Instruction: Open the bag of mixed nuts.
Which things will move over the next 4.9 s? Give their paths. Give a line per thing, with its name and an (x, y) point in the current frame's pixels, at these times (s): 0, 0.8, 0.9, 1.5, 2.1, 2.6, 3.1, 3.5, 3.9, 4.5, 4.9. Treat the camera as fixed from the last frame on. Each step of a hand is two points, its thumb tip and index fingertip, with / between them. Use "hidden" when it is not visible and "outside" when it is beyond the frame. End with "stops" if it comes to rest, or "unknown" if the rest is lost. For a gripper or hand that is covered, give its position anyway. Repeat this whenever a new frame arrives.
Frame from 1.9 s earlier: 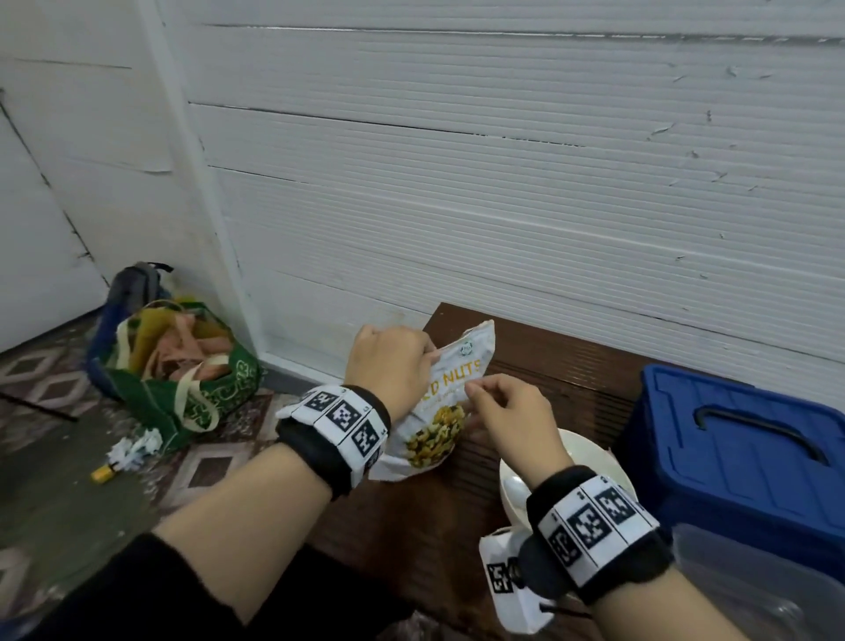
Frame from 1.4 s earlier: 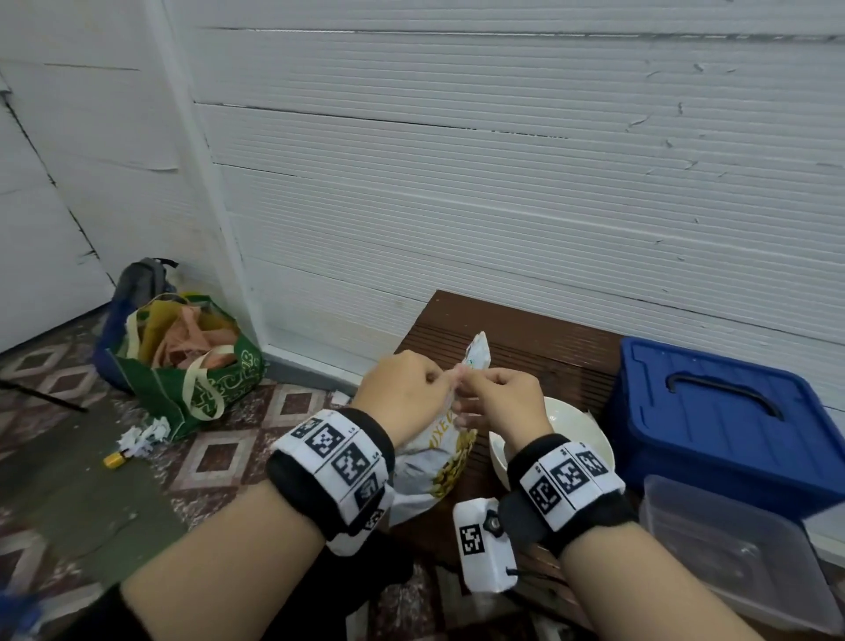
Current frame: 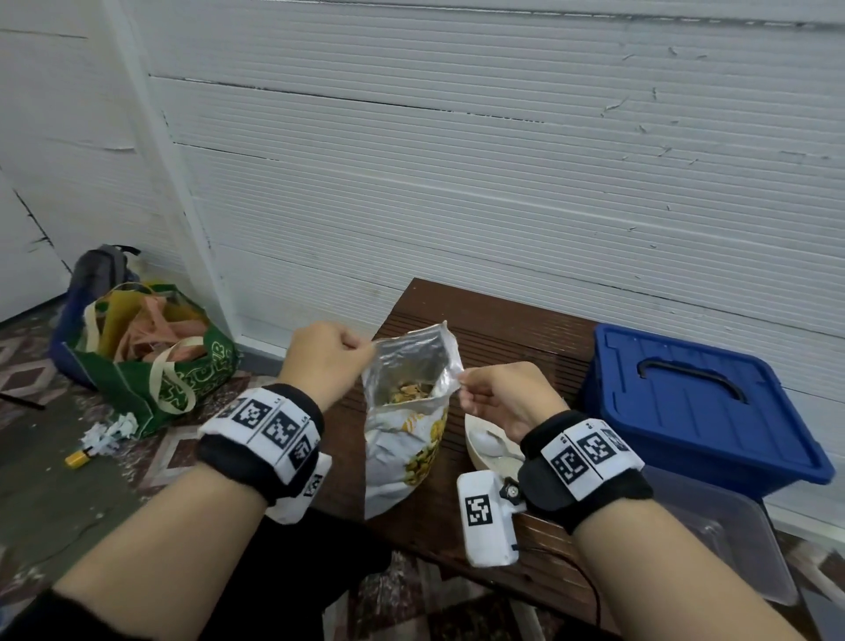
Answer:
silver mixed nuts pouch: (408, 418) (410, 415) (410, 412) (405, 409) (398, 405) (402, 399) (398, 402) (398, 404) (405, 409) (402, 403) (404, 399)
left hand: (367, 346)/(363, 366) (416, 340)/(418, 333) (409, 341)/(410, 333) (399, 329)/(401, 330) (375, 325)/(374, 337) (358, 348)/(356, 336) (365, 353)/(348, 327) (337, 363)/(325, 337) (367, 364)/(362, 373) (364, 368)/(377, 357) (386, 352)/(377, 359)
right hand: (460, 388)/(455, 388) (437, 345)/(451, 334) (430, 344)/(449, 335) (434, 381)/(458, 349) (438, 348)/(434, 354) (431, 329)/(452, 343) (455, 361)/(459, 342) (461, 385)/(466, 364) (459, 372)/(464, 359) (460, 412)/(469, 381) (436, 379)/(456, 357)

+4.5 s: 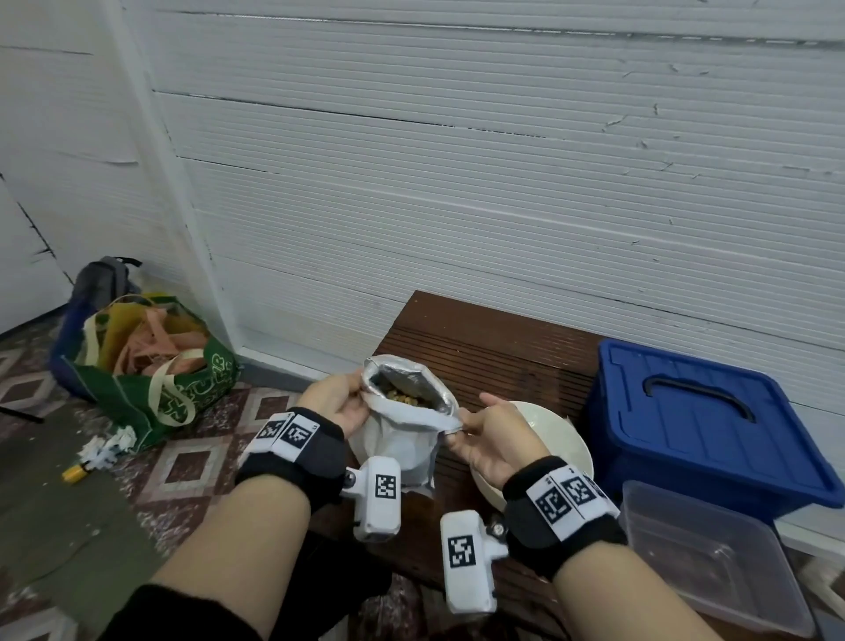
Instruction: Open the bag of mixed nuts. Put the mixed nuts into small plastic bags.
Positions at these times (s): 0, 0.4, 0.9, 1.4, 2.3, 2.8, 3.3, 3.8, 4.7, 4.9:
silver mixed nuts pouch: (404, 423) (406, 420) (418, 437) (426, 440) (408, 437) (416, 437) (413, 433) (412, 426) (400, 434) (403, 434)
left hand: (366, 387)/(379, 376) (388, 370)/(379, 377) (382, 385)/(381, 375) (405, 383)/(376, 379) (393, 388)/(385, 397) (405, 371)/(395, 379) (367, 380)/(367, 371) (360, 403)/(359, 382) (388, 437)/(381, 386) (384, 423)/(383, 385)
right hand: (464, 433)/(472, 400) (439, 399)/(459, 375) (454, 365)/(471, 369) (459, 384)/(477, 374) (434, 362)/(441, 356) (476, 408)/(474, 384) (470, 400)/(477, 384) (472, 414)/(475, 385) (422, 435)/(421, 383) (441, 411)/(423, 388)

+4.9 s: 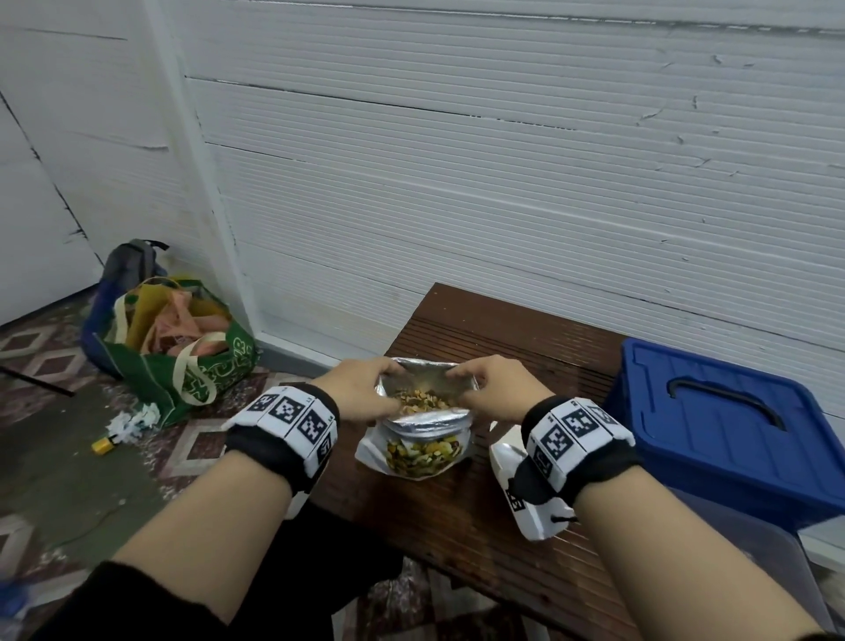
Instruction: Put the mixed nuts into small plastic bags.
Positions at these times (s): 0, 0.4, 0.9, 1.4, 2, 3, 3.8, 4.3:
silver mixed nuts pouch: (422, 423) (433, 428) (440, 434) (440, 436) (439, 436) (440, 439) (450, 457) (448, 453)
metal spoon: hidden hidden (542, 472) (544, 449) (537, 340) (472, 401) stops
left hand: (404, 412)/(404, 374) (428, 434)/(420, 384) (422, 376)/(439, 373) (408, 379)/(427, 366) (406, 375)/(422, 360) (417, 381)/(428, 362) (446, 396)/(445, 372) (444, 400)/(444, 375)
right hand: (461, 402)/(443, 379) (470, 409)/(446, 368) (555, 471)/(560, 456) (571, 446)/(564, 446) (578, 314)/(577, 320) (546, 371)/(524, 386) (605, 555)/(606, 550) (603, 551)/(601, 544)

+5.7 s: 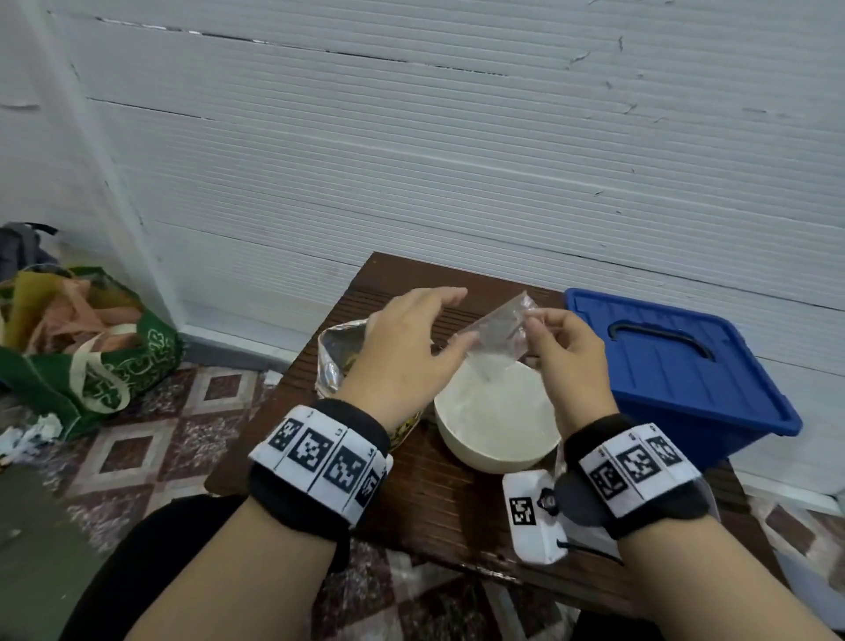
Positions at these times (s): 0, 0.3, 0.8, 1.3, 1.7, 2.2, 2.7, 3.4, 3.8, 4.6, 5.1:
silver mixed nuts pouch: (343, 363) (343, 363) (343, 363) (343, 363) (343, 363) (343, 363) (343, 363) (364, 387) (386, 391) (394, 400) (394, 400)
white bowl: (499, 414) (499, 414) (499, 414) (499, 414) (499, 414) (499, 414) (499, 414) (499, 414) (499, 414) (501, 409) (503, 439)
small clear plastic bag: (498, 333) (501, 335) (471, 346) (469, 340) (472, 325) (473, 312) (467, 312) (310, 362) (332, 354) (356, 328) (358, 330)
left hand: (476, 332)/(468, 290) (512, 392)/(480, 299) (481, 381)/(480, 307) (513, 383)/(490, 298) (507, 360)/(490, 281) (513, 347)/(482, 267) (503, 323)/(476, 268) (345, 308)/(342, 329) (365, 317)/(359, 333) (388, 324)/(379, 307) (400, 331)/(387, 305)
right hand: (529, 323)/(522, 320) (528, 333)/(521, 334) (494, 320)/(501, 317) (491, 322)/(490, 333) (478, 313)/(496, 327) (499, 287)/(489, 320) (561, 260)/(494, 293) (407, 361)/(407, 378) (430, 346)/(418, 362) (459, 440)/(464, 448) (450, 469)/(462, 465)

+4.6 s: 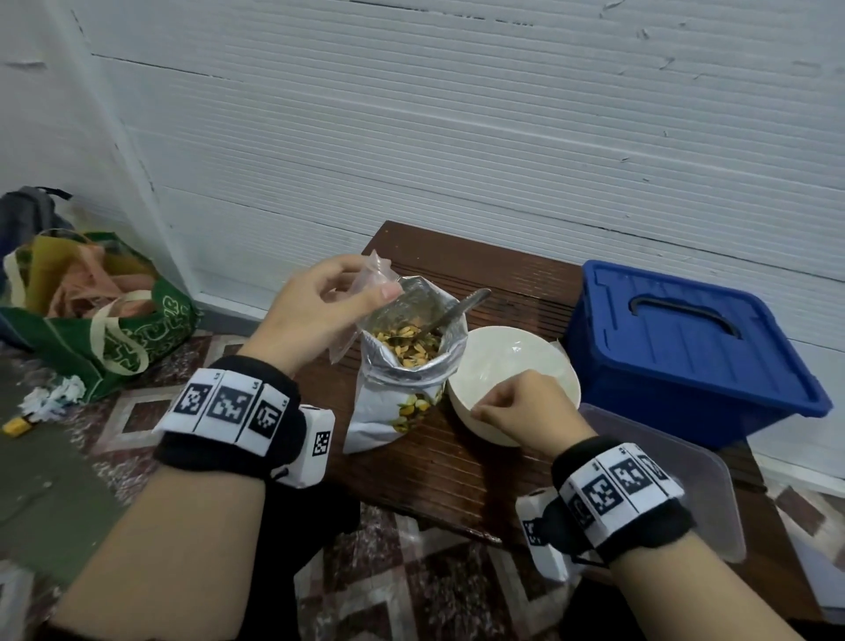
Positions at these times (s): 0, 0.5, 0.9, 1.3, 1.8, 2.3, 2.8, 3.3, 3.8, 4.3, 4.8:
white bowl: (514, 381) (516, 410) (491, 397) stops
metal spoon: (458, 309) (458, 309) (444, 311) (434, 313) (468, 307) (491, 271) (459, 255) (514, 243) (431, 309) (474, 308) (508, 266)
small clear plastic bag: (367, 293) (369, 296) (363, 293) (371, 297) (371, 297) (378, 303) (398, 299) (382, 283) (378, 290) (381, 291) (384, 297)
left hand: (400, 289)/(391, 272) (413, 297)/(399, 271) (396, 301)/(382, 266) (401, 314)/(387, 286) (405, 314)/(389, 289) (411, 331)/(399, 287) (442, 318)/(420, 301) (413, 297)/(397, 288) (411, 303)/(398, 290) (412, 306)/(400, 290) (414, 311)/(399, 289)
right hand: (469, 411)/(474, 419) (459, 439)/(471, 435) (455, 305)/(466, 277) (455, 282)/(448, 297) (520, 265)/(494, 283) (559, 222)/(529, 241) (507, 214)/(484, 230) (598, 197)/(569, 212) (450, 289)/(437, 303) (522, 264)/(497, 285) (588, 218)/(551, 235)

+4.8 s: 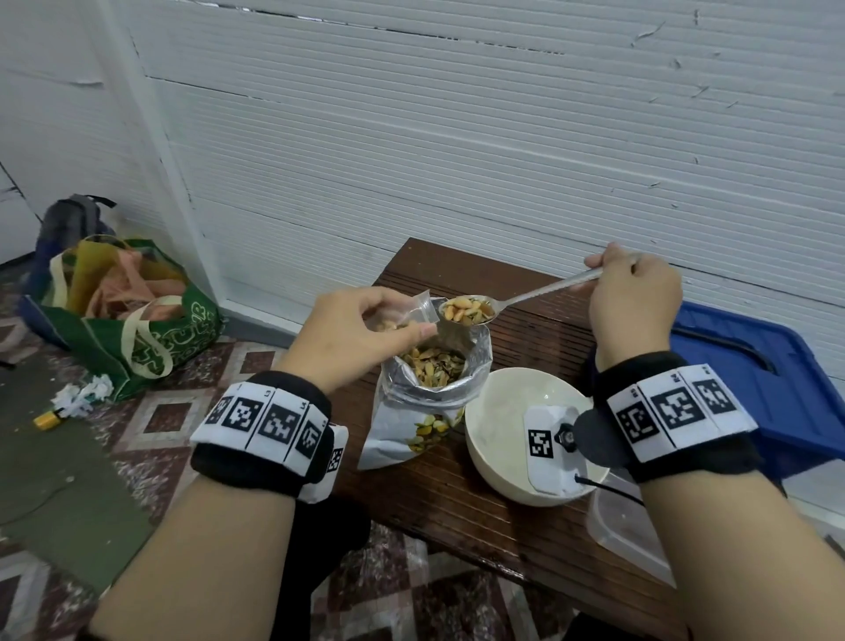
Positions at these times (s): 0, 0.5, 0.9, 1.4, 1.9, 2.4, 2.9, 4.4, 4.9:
metal spoon: (533, 293) (497, 285) (542, 252) (442, 332) (500, 330) (539, 286) (497, 273) (470, 341) hidden
small clear plastic bag: (407, 317) (423, 322) (401, 302) (400, 306) (402, 308) (399, 311) (419, 316) (416, 276) (559, 311)
left hand: (436, 333)/(422, 310) (468, 341)/(446, 321) (433, 314)/(416, 309) (430, 319)/(413, 310) (432, 320)/(416, 312) (432, 325)/(418, 315) (453, 330)/(439, 301) (452, 295)/(419, 259) (598, 327)/(580, 286)
right hand: (615, 247)/(577, 262) (546, 229)/(520, 250) (628, 202)/(595, 221) (453, 321)/(443, 328) (553, 280)/(526, 302) (623, 234)/(584, 256) (558, 208)/(527, 234) (505, 293)/(502, 309) (613, 284)/(607, 331)

